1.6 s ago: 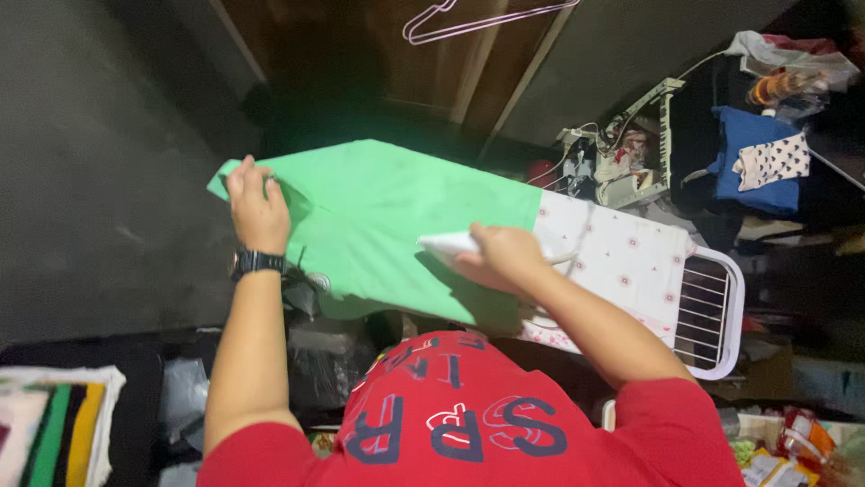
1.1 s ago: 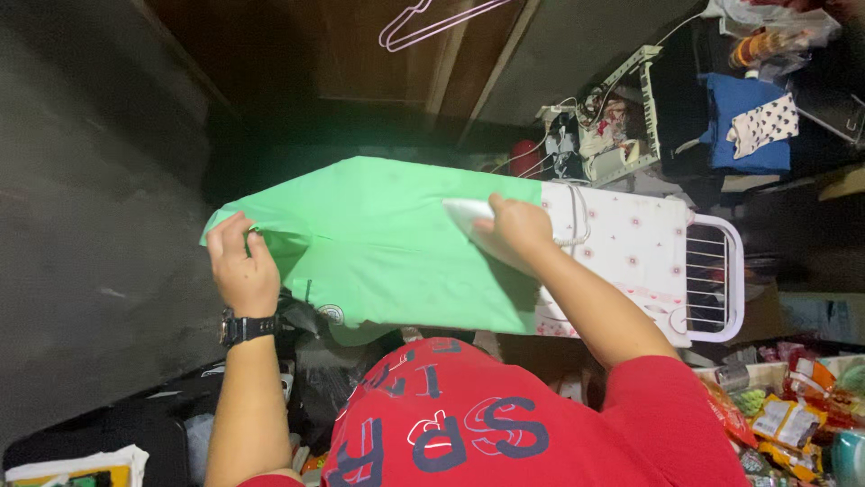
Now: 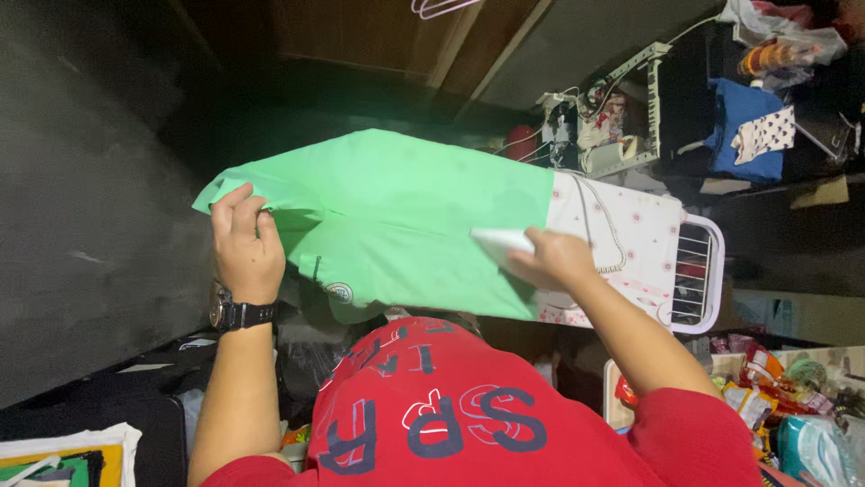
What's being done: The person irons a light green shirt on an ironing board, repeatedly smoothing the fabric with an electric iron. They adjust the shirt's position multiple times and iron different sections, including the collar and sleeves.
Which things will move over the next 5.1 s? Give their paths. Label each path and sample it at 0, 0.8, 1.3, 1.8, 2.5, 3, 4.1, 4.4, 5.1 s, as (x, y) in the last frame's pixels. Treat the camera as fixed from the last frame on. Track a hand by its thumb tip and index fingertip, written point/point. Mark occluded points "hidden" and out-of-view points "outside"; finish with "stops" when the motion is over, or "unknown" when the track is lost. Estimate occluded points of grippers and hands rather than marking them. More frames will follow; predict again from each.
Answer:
light green shirt: (392, 223) (385, 228) (373, 225) (372, 251) (368, 234) (381, 222) (386, 249) (384, 246) (371, 256)
white electric iron: (520, 254) (490, 252) (450, 242) (416, 193) (395, 279) (342, 257) (367, 211) (389, 184) (328, 201)
left hand: (265, 214)/(262, 199) (264, 219)/(261, 204) (269, 221)/(265, 206) (271, 223)/(264, 209) (259, 222)/(256, 213) (268, 222)/(265, 219) (270, 241)/(263, 232) (270, 253)/(268, 248) (282, 263)/(281, 256)
right hand: (512, 256)/(532, 243) (483, 261)/(501, 240) (445, 248)/(462, 233) (400, 180)/(424, 165) (386, 287)/(403, 263) (322, 272)/(335, 243) (369, 224)/(367, 196) (378, 193)/(384, 167) (308, 189)/(325, 166)

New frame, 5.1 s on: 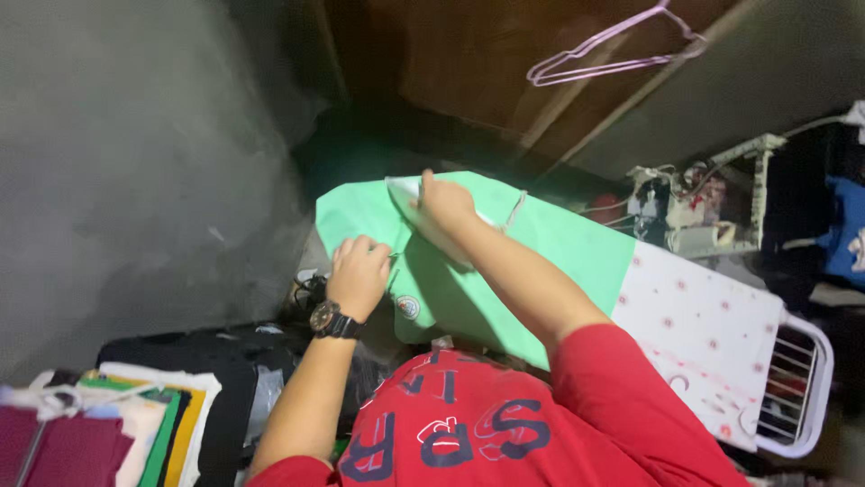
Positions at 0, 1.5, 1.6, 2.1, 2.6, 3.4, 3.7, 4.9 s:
light green shirt: (459, 271) (485, 254) (495, 259) (495, 261) (488, 249) (488, 249) (488, 249) (469, 267)
white electric iron: (426, 216) (581, 231) (615, 255) (637, 313) (646, 302) (786, 398) (769, 384) (773, 400)
left hand: (385, 258)/(385, 252) (407, 250)/(406, 243) (411, 248)/(410, 241) (406, 252)/(405, 245) (461, 296)/(443, 269) (504, 289)/(492, 259) (480, 287)/(467, 259) (299, 232)/(303, 209)
right hand: (412, 202)/(431, 186) (565, 213)/(587, 207) (597, 232)/(622, 229) (609, 302)/(625, 295) (615, 292)/(629, 277) (767, 373)/(796, 373) (760, 352)/(792, 358) (573, 307)/(597, 301)

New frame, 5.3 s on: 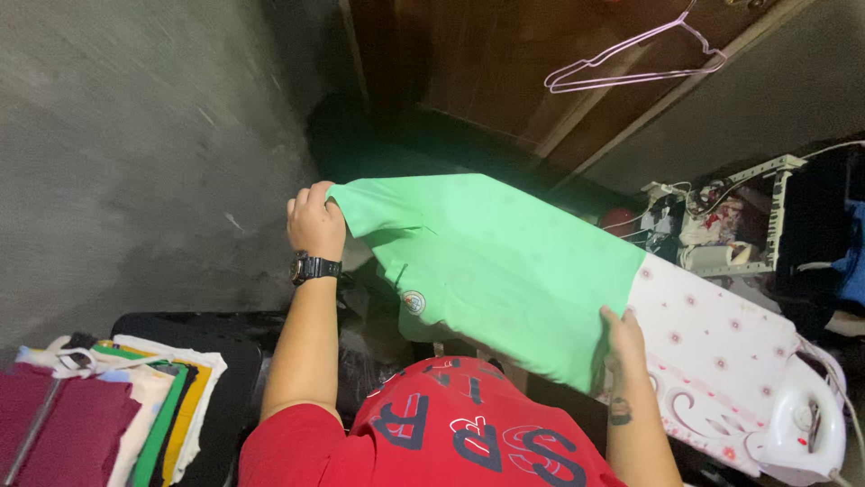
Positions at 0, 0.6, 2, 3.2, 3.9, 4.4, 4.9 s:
light green shirt: (493, 271) (471, 252) (470, 277) (486, 266) stops
left hand: (325, 201)/(331, 184) (236, 168)/(233, 153) (283, 339)/(282, 320) (305, 308)/(313, 295) (330, 299)/(341, 290) (333, 301)/(344, 295) (329, 323)/(332, 319)
right hand: (604, 309)/(605, 307) (624, 294)/(600, 278) (565, 386)/(562, 378) (636, 311)/(626, 320) (571, 422)/(572, 412) (625, 397)/(617, 411) (664, 261)/(673, 269)

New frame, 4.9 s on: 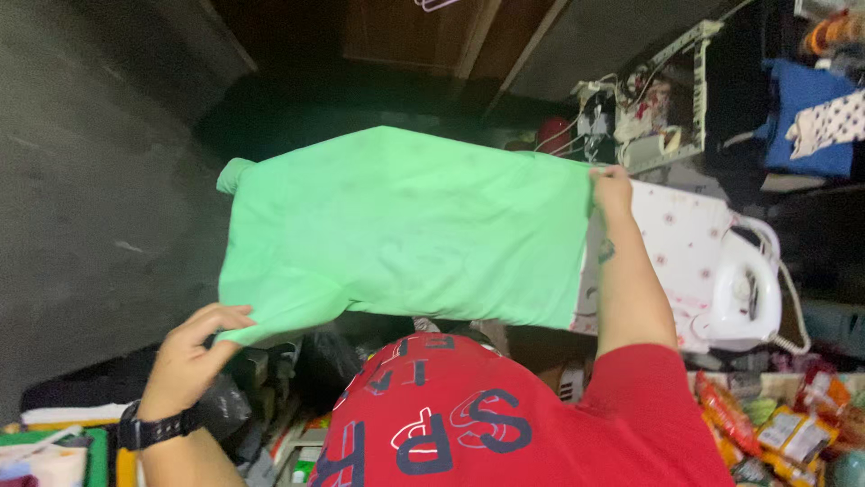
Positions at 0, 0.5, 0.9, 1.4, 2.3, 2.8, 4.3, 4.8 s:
light green shirt: (412, 230) (410, 226) (421, 232) (431, 240) (404, 249) (377, 262) (390, 248) (358, 251)
white electric iron: (743, 291) (743, 291) (743, 291) (751, 296) (760, 264) (528, 252) (608, 126) (466, 277)
left hand: (241, 336)/(243, 332) (222, 336)/(219, 329) (217, 336)/(214, 323) (240, 353)/(235, 339) (236, 358)/(233, 351) (235, 371)/(233, 366) (228, 358)/(226, 351) (232, 372)/(231, 365)
right hand: (591, 172)/(602, 178) (586, 184)/(605, 173) (549, 330)/(545, 302) (699, 273)/(716, 260) (756, 250)/(793, 247) (531, 243)/(553, 214) (626, 138)/(659, 114) (467, 277)/(488, 256)

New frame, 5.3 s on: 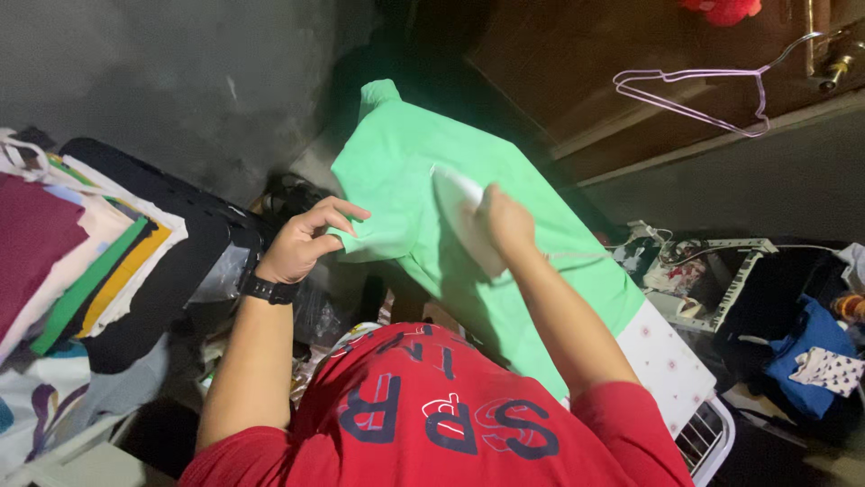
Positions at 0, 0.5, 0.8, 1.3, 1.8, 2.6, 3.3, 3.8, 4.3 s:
light green shirt: (466, 230) (455, 206) (452, 198) (480, 216) (515, 221) (588, 286) (603, 300) (616, 310) (641, 292)
white electric iron: (469, 221) (474, 227) (462, 199) (497, 199) (493, 230) (522, 184) (599, 246) (523, 197) (561, 292)
left hand: (342, 243)/(348, 239) (340, 228)/(347, 223) (343, 223)/(349, 218) (338, 216)/(345, 208) (363, 194)/(365, 170) (524, 128)/(520, 150) (613, 210)/(593, 225) (523, 144)/(501, 173) (566, 265)/(536, 267)
right hand: (470, 209)/(491, 203) (474, 221)/(495, 210) (465, 190)/(484, 185) (491, 186)/(515, 183) (539, 225)/(560, 204) (635, 293)/(638, 299) (648, 304)/(643, 304) (648, 304)/(641, 303) (656, 307)/(648, 307)

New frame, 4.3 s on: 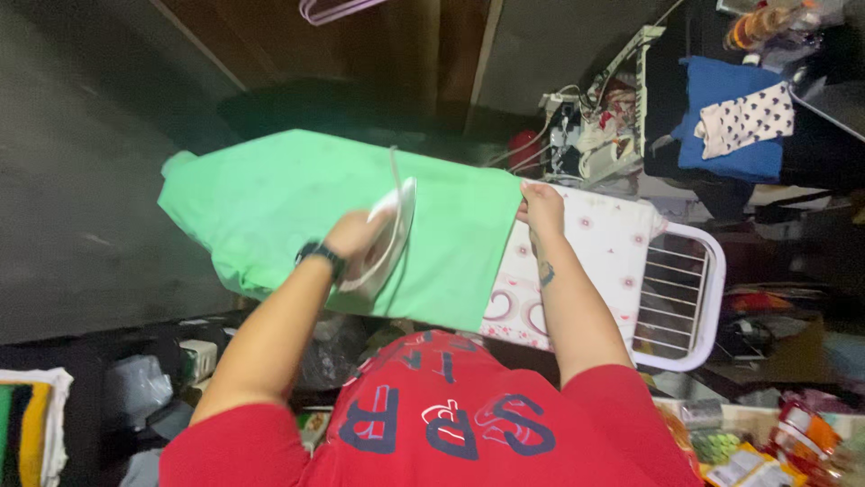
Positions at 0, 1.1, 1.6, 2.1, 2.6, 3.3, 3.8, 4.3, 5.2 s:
white electric iron: (381, 241) (491, 201) (487, 256) (473, 272) (414, 228) (470, 208) (490, 211) (455, 285) (632, 248)
left hand: (389, 212)/(381, 229) (508, 171)/(495, 201) (502, 234)/(492, 240) (497, 252)/(469, 263) (431, 236)/(412, 210) (485, 215)/(458, 198) (499, 211)/(473, 198) (451, 290)/(441, 286) (646, 237)/(631, 231)
right hand: (522, 186)/(520, 191) (563, 212)/(558, 218) (586, 215)/(564, 224) (591, 213)/(567, 222) (582, 219)/(561, 230) (585, 223)/(562, 235) (586, 224)/(562, 237) (610, 331)/(591, 336) (561, 326)/(564, 334)

